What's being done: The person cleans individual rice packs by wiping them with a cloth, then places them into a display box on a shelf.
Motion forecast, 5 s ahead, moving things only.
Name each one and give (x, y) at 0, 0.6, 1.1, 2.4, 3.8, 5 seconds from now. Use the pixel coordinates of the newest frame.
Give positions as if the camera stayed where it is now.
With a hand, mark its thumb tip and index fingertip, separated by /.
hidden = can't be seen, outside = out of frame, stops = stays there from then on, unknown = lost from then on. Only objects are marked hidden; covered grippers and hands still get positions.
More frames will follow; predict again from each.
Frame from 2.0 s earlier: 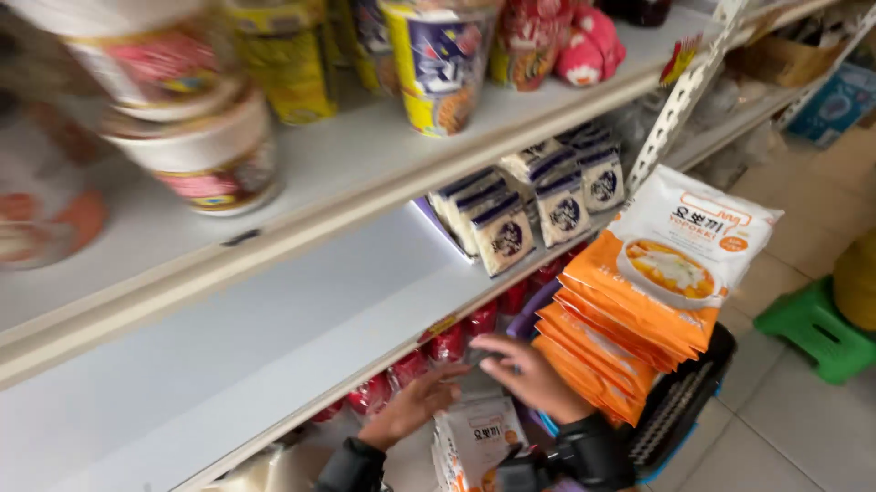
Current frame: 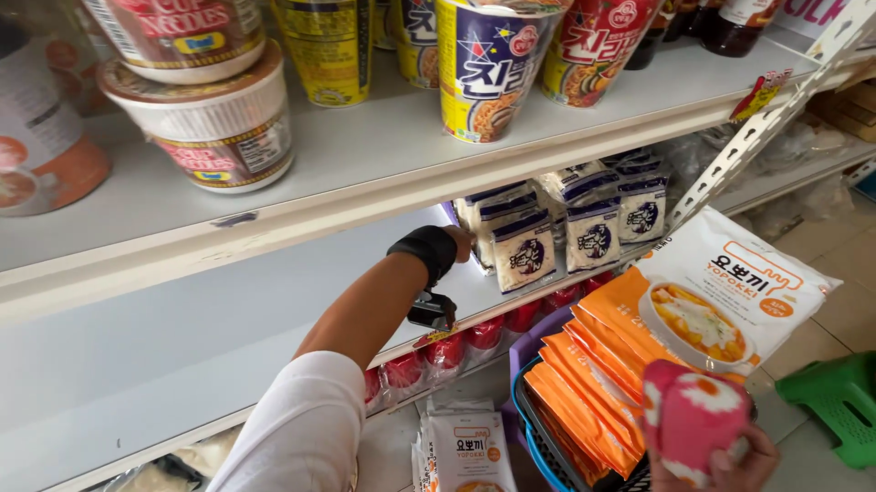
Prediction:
pink flowered cloth: hidden (572, 380) (544, 376) (518, 275) (467, 267) (347, 287)
white and purple cardboard display box: (474, 239) (467, 247) (470, 248) (458, 232) (370, 292) (272, 330)
bunch of white and navy rice packs: (495, 212) (487, 213) (488, 225) (481, 215) (367, 284) (258, 325)
bunch of white and navy rice packs: hidden hidden hidden hidden (360, 228) (228, 279)
left hand: (458, 254)/(468, 247) (465, 264)/(465, 238) (449, 263)/(450, 243) (492, 248)/(480, 260) (322, 287)/(317, 304) (266, 374)/(199, 304)

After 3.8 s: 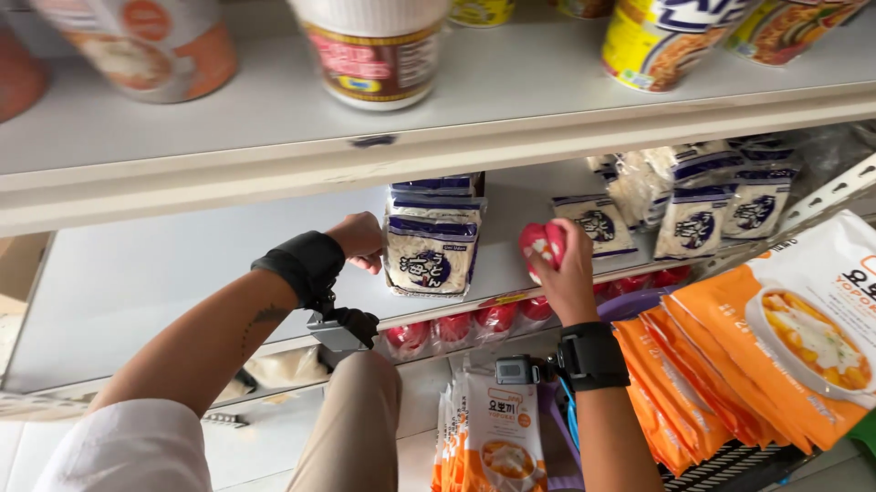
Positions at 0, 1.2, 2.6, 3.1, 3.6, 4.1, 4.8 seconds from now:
pink flowered cloth: (542, 249) (411, 252) stops
white and purple cardboard display box: (430, 253) (326, 277) (302, 271) stops
bunch of white and navy rice packs: (431, 246) (326, 270) (322, 262) (515, 245) (553, 224) (572, 222) (533, 213)
bunch of white and navy rice packs: (435, 186) (319, 218) (298, 226) stops
left hand: (385, 241)/(378, 257) (325, 320)/(269, 238) (309, 301)/(264, 226) (506, 244)/(456, 178) (537, 222)/(507, 189) (537, 239)/(546, 203) (468, 287)/(479, 222)
right hand: (527, 249)/(559, 219) (311, 295)/(334, 240) (309, 294)/(334, 243) (528, 228)/(549, 212) (593, 214)/(610, 194) (539, 254)/(560, 215) (590, 244)/(586, 222)

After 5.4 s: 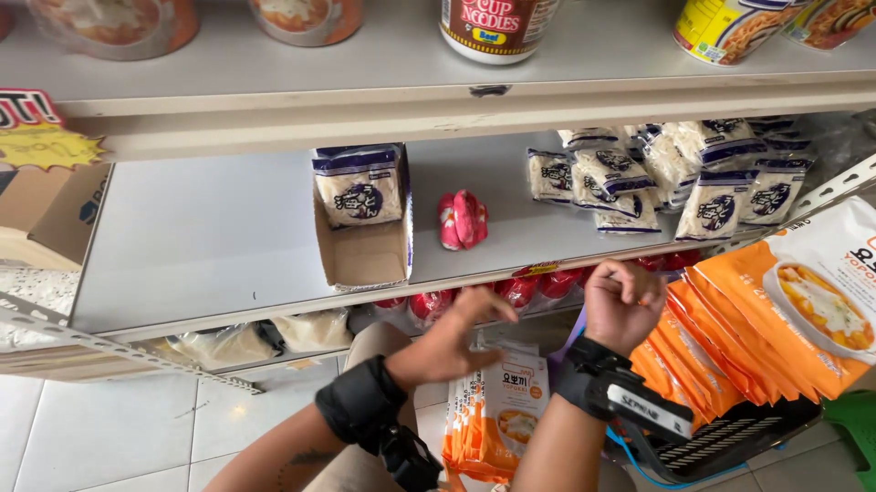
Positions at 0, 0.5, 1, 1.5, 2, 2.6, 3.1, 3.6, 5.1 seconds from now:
bunch of white and navy rice packs: (357, 187) (357, 187) (357, 187) (361, 208) (388, 228) (388, 210) (386, 229) (376, 209) (346, 243)
left hand: (495, 352)/(509, 314) (537, 393)/(545, 365) (506, 374)/(515, 350) (327, 206)/(298, 169) (353, 217)/(345, 190) (362, 229)/(361, 208) (366, 233)/(365, 211) (349, 225)/(351, 189) (308, 177)/(317, 153)
right hand: (671, 274)/(651, 304) (592, 286)/(582, 308) (559, 255)/(554, 277) (491, 150)/(482, 169) (433, 179)/(437, 163) (394, 224)/(398, 192) (401, 213)/(404, 193) (395, 218)/(397, 173) (381, 231)/(370, 201)

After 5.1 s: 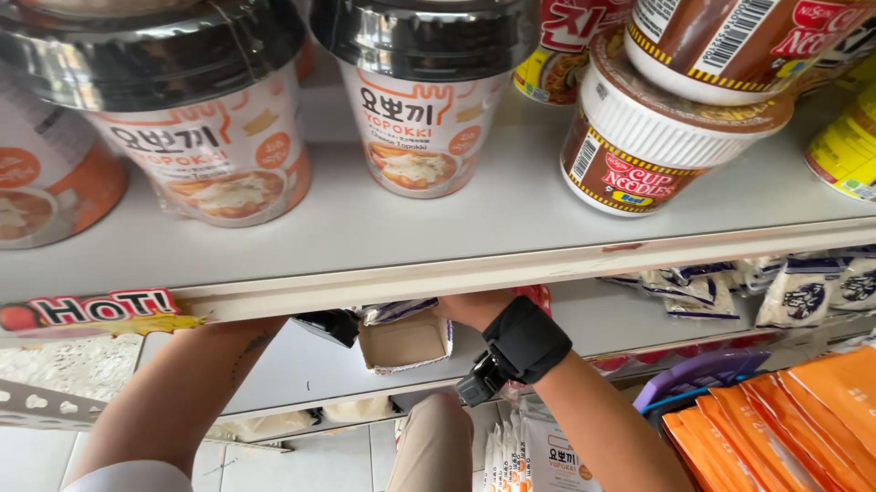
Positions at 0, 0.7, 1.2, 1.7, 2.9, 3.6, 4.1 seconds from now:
white and purple cardboard display box: (407, 335) (407, 335) (407, 335) (407, 335) (407, 335) (292, 412) outside
bunch of white and navy rice packs: (400, 310) (649, 280) (670, 279) (676, 265) hidden hidden hidden
left hand: (369, 243)/(377, 215) (346, 301)/(351, 267) (397, 231)/(396, 197) (419, 246)/(417, 213) (469, 344)/(479, 312) (370, 470)/(361, 447) outside
right hand: (438, 301)/(429, 270) (639, 273)/(660, 258) (661, 256)/(688, 238) (653, 257)/(723, 243) (630, 314)/(644, 284) (613, 315)/(636, 290) (487, 309)/(496, 277)

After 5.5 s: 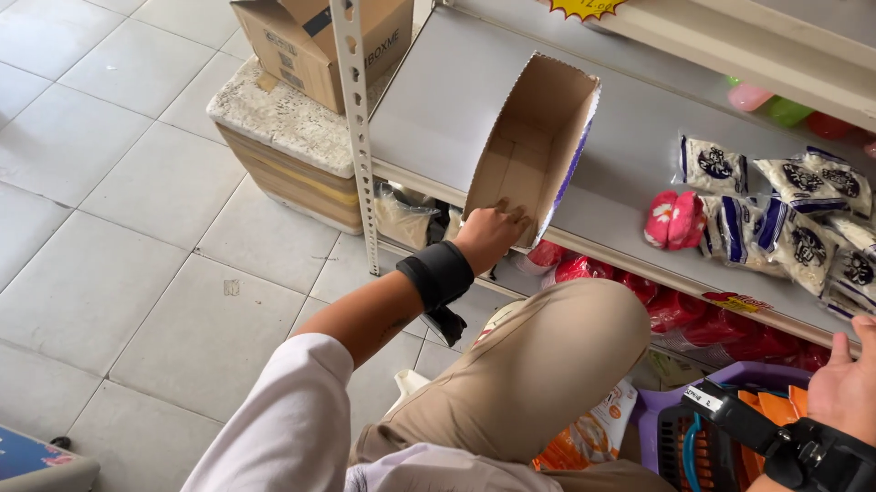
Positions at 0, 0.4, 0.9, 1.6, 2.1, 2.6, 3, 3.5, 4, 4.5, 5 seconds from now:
white and purple cardboard display box: (534, 150) (541, 153) (549, 148) (552, 153) (534, 158) (534, 173) (523, 175) (557, 179) (587, 183) (591, 186) (590, 166)
white and navy rice pack: (802, 249) (802, 249) (802, 249) (802, 249) (802, 249) (802, 249) (802, 249) (802, 249) (802, 249) (802, 249) (777, 253)
left hand: (505, 240)/(527, 218) (498, 252)/(528, 222) (509, 251)/(529, 227) (499, 241)/(530, 220) (488, 244)/(506, 232) (487, 245)/(500, 240) (469, 240)/(488, 243) (505, 280)/(532, 267) (543, 287)/(568, 269) (577, 302)/(599, 272) (581, 265)/(596, 264)
right hand: (858, 325)/(869, 327) (763, 285)/(777, 266) (796, 268)/(805, 243) (788, 251)/(786, 222) outside outside outside outside outside (793, 316)/(842, 264) (804, 280)/(801, 241)

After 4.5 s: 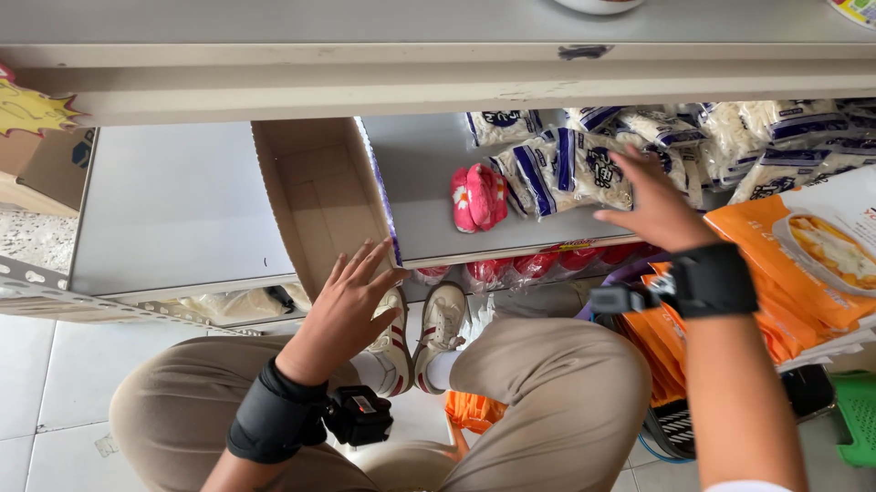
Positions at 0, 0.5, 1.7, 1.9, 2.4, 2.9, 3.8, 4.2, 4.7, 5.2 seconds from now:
pink flowered cloth: (479, 197) (479, 197) (463, 219) (407, 283) (333, 293) (361, 272) (347, 364) (372, 292) (396, 284) (409, 263)
white and purple cardboard display box: (326, 202) (285, 195) stops
white and navy rice pack: (595, 168) (563, 168) (294, 310) (315, 310) (347, 367) (374, 324) (328, 297) (340, 343) (362, 336) (337, 322)
left hand: (398, 310)/(405, 270) (366, 281)/(389, 269) (216, 312)/(303, 253) (249, 304)/(327, 266) (343, 362)/(340, 307) (386, 373)/(348, 335) (318, 329)/(310, 285) (293, 306)/(348, 269) (337, 330)/(366, 295) (306, 351)/(318, 271)
right hand: (605, 216)/(620, 152) (593, 184)/(576, 148) (460, 245)/(441, 193) (419, 323)/(375, 285) (326, 347)/(294, 314) (342, 298)/(319, 259) (355, 391)/(316, 387) (352, 336)/(336, 296) (375, 321)/(359, 288) (383, 279)/(386, 245)

